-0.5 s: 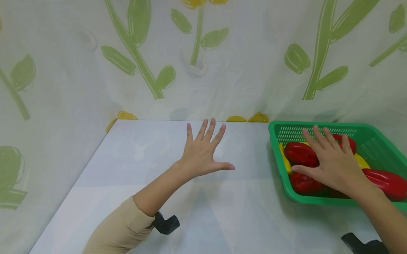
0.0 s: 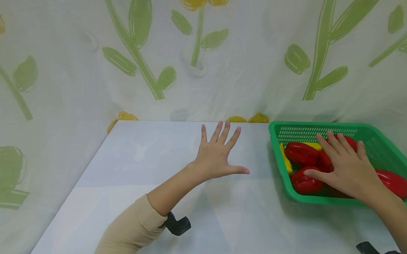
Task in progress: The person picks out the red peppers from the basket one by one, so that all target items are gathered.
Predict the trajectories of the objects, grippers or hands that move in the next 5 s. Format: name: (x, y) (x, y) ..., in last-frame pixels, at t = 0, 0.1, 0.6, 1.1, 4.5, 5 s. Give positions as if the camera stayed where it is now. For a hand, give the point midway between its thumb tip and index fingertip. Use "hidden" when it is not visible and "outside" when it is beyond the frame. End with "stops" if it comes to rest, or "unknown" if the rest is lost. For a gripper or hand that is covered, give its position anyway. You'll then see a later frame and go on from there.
red bell pepper: (344, 175) (344, 175) (344, 175) (344, 175) (333, 179) (337, 179)
long red bell pepper: (390, 183) (390, 183) (390, 183) (390, 183) (365, 179) (376, 180)
right hand: (312, 154) (316, 153) (335, 158) (355, 160) unknown

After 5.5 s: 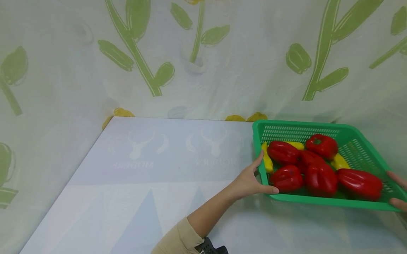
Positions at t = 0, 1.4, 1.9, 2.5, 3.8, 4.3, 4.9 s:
right hand: (387, 181) (383, 182) (379, 182) stops

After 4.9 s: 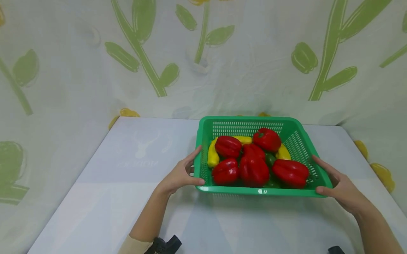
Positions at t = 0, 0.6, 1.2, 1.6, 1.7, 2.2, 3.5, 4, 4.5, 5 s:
red bell pepper: (254, 170) (254, 169) (254, 169) (254, 169) (254, 169) (254, 169) (255, 170) (253, 171) (249, 172) (247, 159)
left hand: (202, 163) (202, 162) (198, 161) (194, 152) (197, 151) (216, 145) (255, 161) (255, 170) (253, 173) (248, 159)

